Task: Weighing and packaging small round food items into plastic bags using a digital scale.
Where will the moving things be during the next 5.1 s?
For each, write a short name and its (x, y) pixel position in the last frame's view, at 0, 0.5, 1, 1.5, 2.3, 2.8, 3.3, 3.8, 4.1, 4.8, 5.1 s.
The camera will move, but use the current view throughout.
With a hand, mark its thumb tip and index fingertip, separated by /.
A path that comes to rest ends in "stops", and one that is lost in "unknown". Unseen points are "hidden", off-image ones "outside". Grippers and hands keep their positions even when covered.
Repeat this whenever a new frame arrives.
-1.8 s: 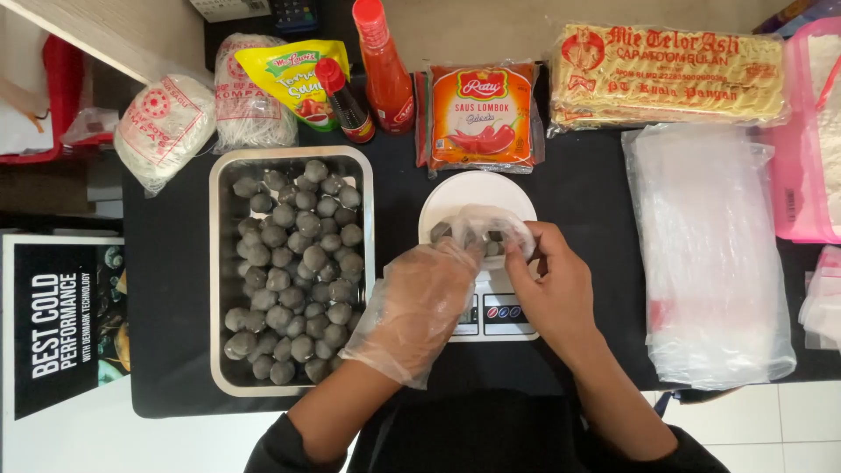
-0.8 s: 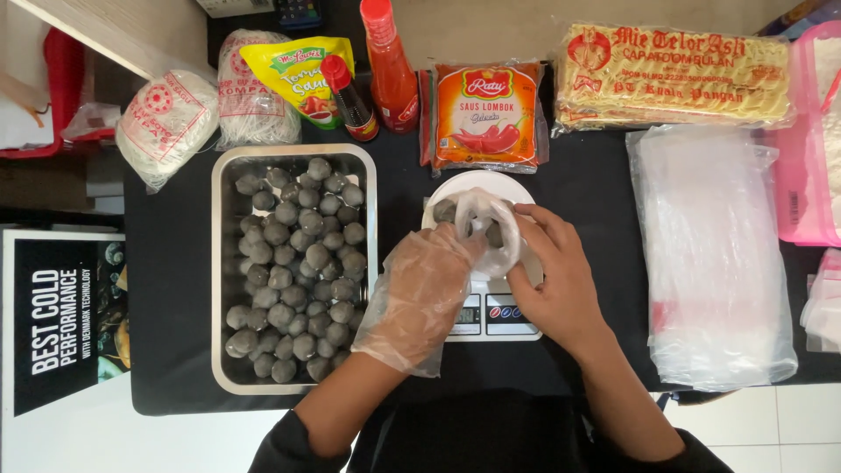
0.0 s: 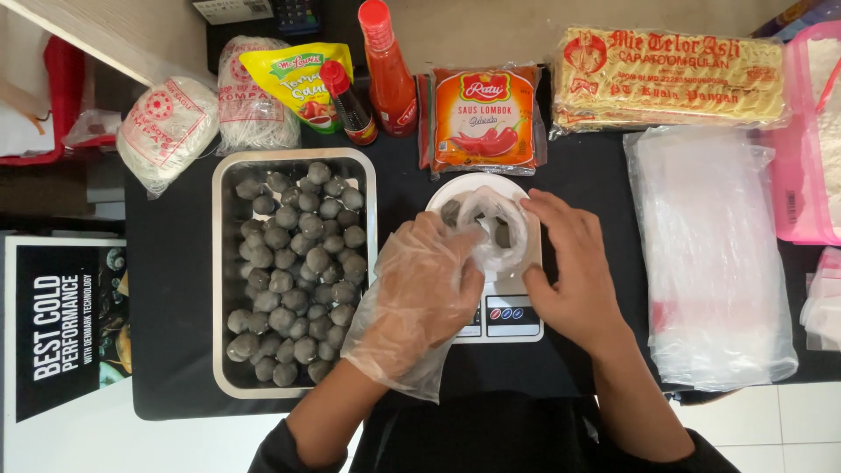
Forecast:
clear plastic bag of gray balls: (486, 229) (480, 230) (479, 231) (484, 232) (482, 232) (481, 232) (470, 225) (469, 227) (469, 224) (477, 233) (475, 240)
left hand: (471, 268)/(479, 246) (474, 242)/(452, 238) (464, 244)/(456, 232) (469, 249)/(467, 232) (448, 242)/(445, 252) (446, 243)/(440, 253) (439, 237)/(441, 236) (432, 244)/(439, 243) (436, 243)/(435, 252) (435, 255)/(436, 268) (440, 270)/(445, 280)
right hand: (532, 262)/(522, 201) (503, 217)/(503, 200) (498, 225)/(495, 203) (500, 222)/(498, 202) (499, 223)/(502, 195) (487, 234)/(495, 197) (484, 220)/(490, 207) (481, 223)/(488, 204) (481, 226)/(485, 191) (491, 224)/(488, 186) (484, 246)/(488, 197)

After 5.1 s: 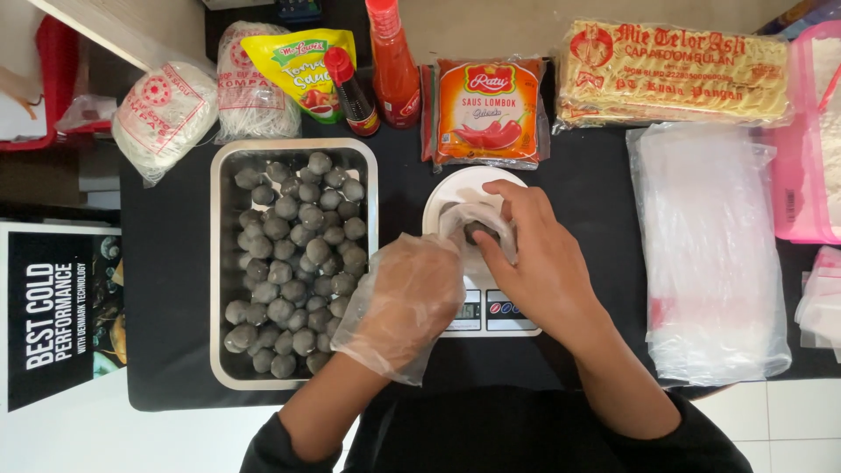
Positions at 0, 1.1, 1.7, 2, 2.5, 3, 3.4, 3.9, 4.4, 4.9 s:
left hand: (439, 263)/(443, 273) (316, 245)/(317, 238) (478, 284)/(482, 263) (457, 268)/(470, 253) (459, 243)/(463, 235) (451, 246)/(457, 234) (454, 245)/(446, 209) (460, 238)/(460, 226) (460, 250)/(458, 230) (458, 232)/(447, 232)
right hand: (484, 238)/(490, 189) (511, 238)/(522, 205) (507, 236)/(510, 208) (507, 235)/(509, 207) (506, 234)/(500, 214) (488, 263)/(483, 214) (504, 262)/(493, 211) (509, 250)/(516, 198) (516, 240)/(524, 199) (511, 255)/(535, 207)

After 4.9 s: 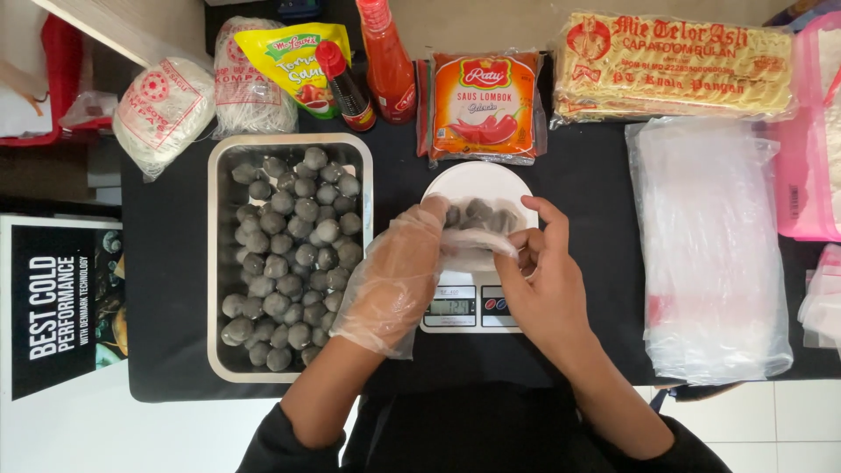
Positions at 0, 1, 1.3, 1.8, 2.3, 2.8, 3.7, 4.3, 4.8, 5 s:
left hand: (451, 227)/(441, 227) (430, 254)/(437, 207) (434, 256)/(440, 247) (442, 259)/(449, 256) (440, 258)/(437, 264) (456, 241)/(435, 239) (451, 241)/(428, 191) (459, 273)/(432, 224) (451, 261)/(445, 215) (450, 273)/(443, 223)
right hand: (503, 250)/(529, 202) (522, 256)/(521, 206) (520, 253)/(517, 206) (520, 249)/(493, 225) (517, 250)/(494, 232) (503, 235)/(506, 231) (502, 254)/(517, 195) (499, 258)/(531, 213) (495, 254)/(526, 221) (504, 264)/(528, 211)

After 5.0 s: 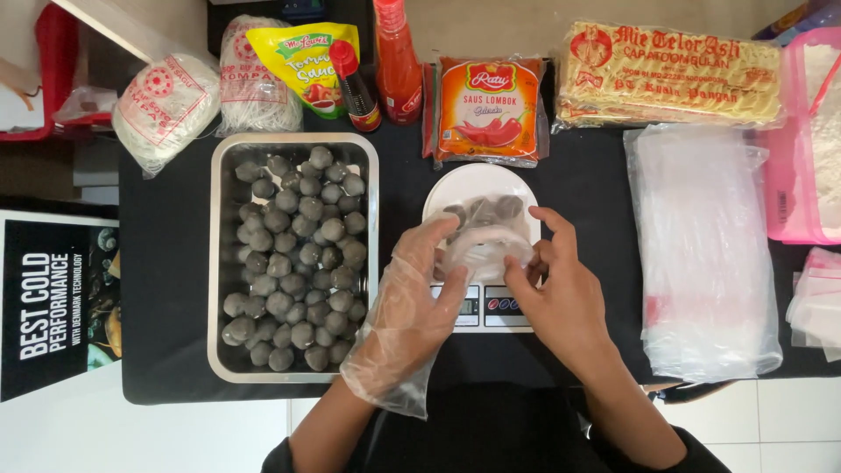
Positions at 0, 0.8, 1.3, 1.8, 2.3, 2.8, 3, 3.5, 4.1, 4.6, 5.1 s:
small gray food ball: hidden hidden hidden hidden hidden (446, 268) (479, 243) hidden hidden hidden hidden
left hand: (460, 271)/(454, 222) (451, 248)/(462, 215) (347, 239)/(345, 208) (346, 235)/(357, 231) (345, 221)/(348, 228) (454, 285)/(460, 250) (471, 269)/(481, 253) (462, 229)/(456, 230) (486, 240)/(463, 205) (469, 235)/(462, 207) (458, 231)/(486, 218)
right hand: (511, 263)/(534, 211) (501, 230)/(501, 214) (521, 244)/(533, 217) (520, 249)/(521, 226) (517, 236)/(513, 230) (487, 223)/(485, 207) (491, 222)/(488, 210) (492, 224)/(488, 208) (502, 248)/(502, 216) (510, 240)/(503, 218) (516, 232)/(505, 215)

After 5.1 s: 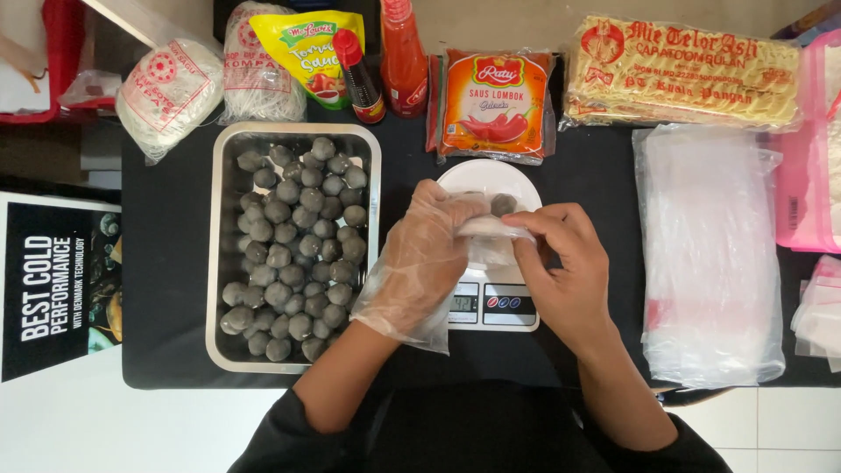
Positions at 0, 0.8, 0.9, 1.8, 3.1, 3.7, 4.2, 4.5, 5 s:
small gray food ball: hidden hidden hidden hidden hidden hidden (395, 231) (479, 237) (474, 229)
left hand: (460, 228)/(489, 217) (467, 234)/(471, 187) (471, 229)/(470, 187) (458, 247)/(446, 199) (314, 206)/(320, 215) (318, 212)/(315, 214) (413, 250)/(396, 220) (481, 255)/(469, 231) (462, 244)/(472, 228)
right hand: (519, 232)/(508, 214) (521, 224)/(514, 204) (519, 225)/(512, 206) (511, 231)/(520, 205) (541, 240)/(536, 224) (515, 232)/(523, 210) (516, 221)/(521, 205) (507, 227)/(510, 213) (505, 230)/(504, 218)

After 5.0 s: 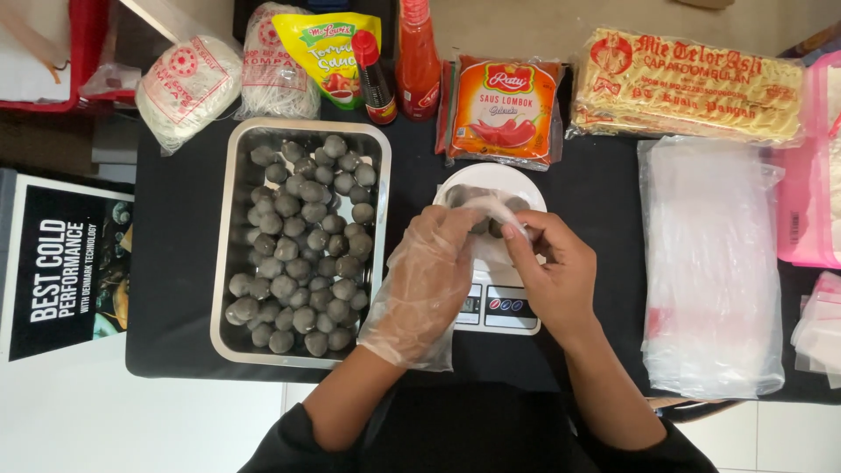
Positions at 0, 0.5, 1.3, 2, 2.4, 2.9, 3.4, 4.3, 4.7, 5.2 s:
clear plastic bag of gray balls: (490, 222) (490, 221) (493, 218) (491, 223) (493, 223) (507, 223) (512, 222) (514, 217) (517, 215) (511, 218)
left hand: (467, 241)/(478, 225) (480, 226)/(470, 228) (470, 218)/(467, 212) (471, 209)/(458, 190) (471, 221)/(460, 191) (479, 211)/(476, 187) (494, 219)/(483, 176) (495, 220)/(474, 231) (498, 219)/(479, 216) (483, 238)/(462, 208)
right hand: (510, 228)/(510, 217) (512, 228)/(513, 217) (511, 232)/(510, 219) (512, 235)/(511, 222) (514, 228)/(515, 216) (519, 227)/(521, 215) (531, 230)/(540, 210) (546, 226)/(548, 205) (543, 226)/(553, 204) (533, 232)/(549, 203)

